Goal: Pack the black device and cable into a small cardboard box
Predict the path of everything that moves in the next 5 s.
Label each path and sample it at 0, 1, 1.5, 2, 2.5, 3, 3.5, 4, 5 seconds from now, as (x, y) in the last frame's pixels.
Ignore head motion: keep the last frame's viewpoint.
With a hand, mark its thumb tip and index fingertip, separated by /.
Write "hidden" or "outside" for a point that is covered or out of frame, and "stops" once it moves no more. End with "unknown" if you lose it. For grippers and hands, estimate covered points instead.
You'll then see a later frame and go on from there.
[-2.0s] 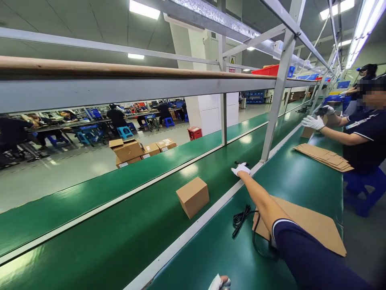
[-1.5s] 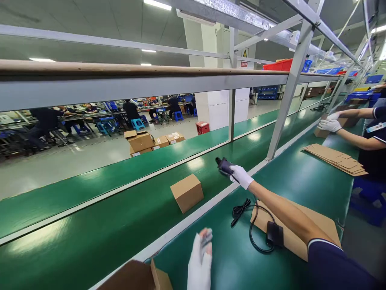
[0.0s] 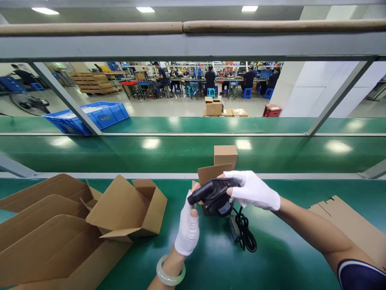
black device with cable and power adapter: (218, 200) (231, 202) (239, 207) (239, 227) (186, 205) (206, 178) (230, 173) (224, 168) (224, 167)
right hand: (223, 190)/(214, 181) (226, 184)/(228, 186) (266, 221)/(256, 220) (272, 188)/(268, 185) (226, 182)/(223, 178) (216, 177)/(213, 178) (238, 187)/(232, 189) (230, 169)/(227, 168) (230, 159)/(223, 160)

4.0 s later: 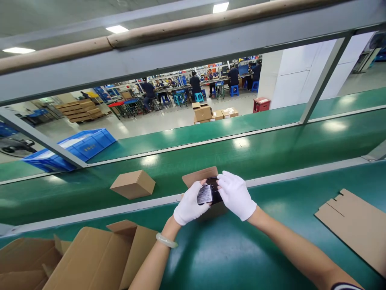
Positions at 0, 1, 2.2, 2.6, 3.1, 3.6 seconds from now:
black device with cable and power adapter: (209, 193) (211, 188) (203, 205) (203, 205) hidden hidden
small brown cardboard box: (209, 199) (207, 197) (203, 203) (205, 210) (204, 213) (204, 213)
left hand: (208, 200)/(207, 181) (216, 195)/(210, 185) (179, 197)/(186, 190) (197, 197)/(195, 193) (205, 227)/(195, 208) (202, 217)/(199, 200)
right hand: (220, 188)/(217, 186) (220, 173)/(214, 175) (214, 192)/(213, 182) (216, 196)/(216, 187) (221, 216)/(218, 199) (215, 212)/(210, 198)

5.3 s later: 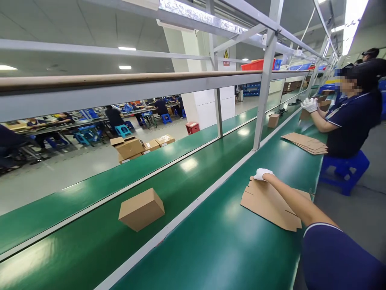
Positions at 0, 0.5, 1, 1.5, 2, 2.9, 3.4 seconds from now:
foldable brown cardboard box blank: (273, 204) (275, 204) (194, 278) outside outside outside outside
right hand: (252, 178)/(258, 178) (243, 172)/(249, 174) (210, 262)/(207, 262) outside/(216, 287) (207, 245)/(195, 239) outside (198, 279)/(185, 263)

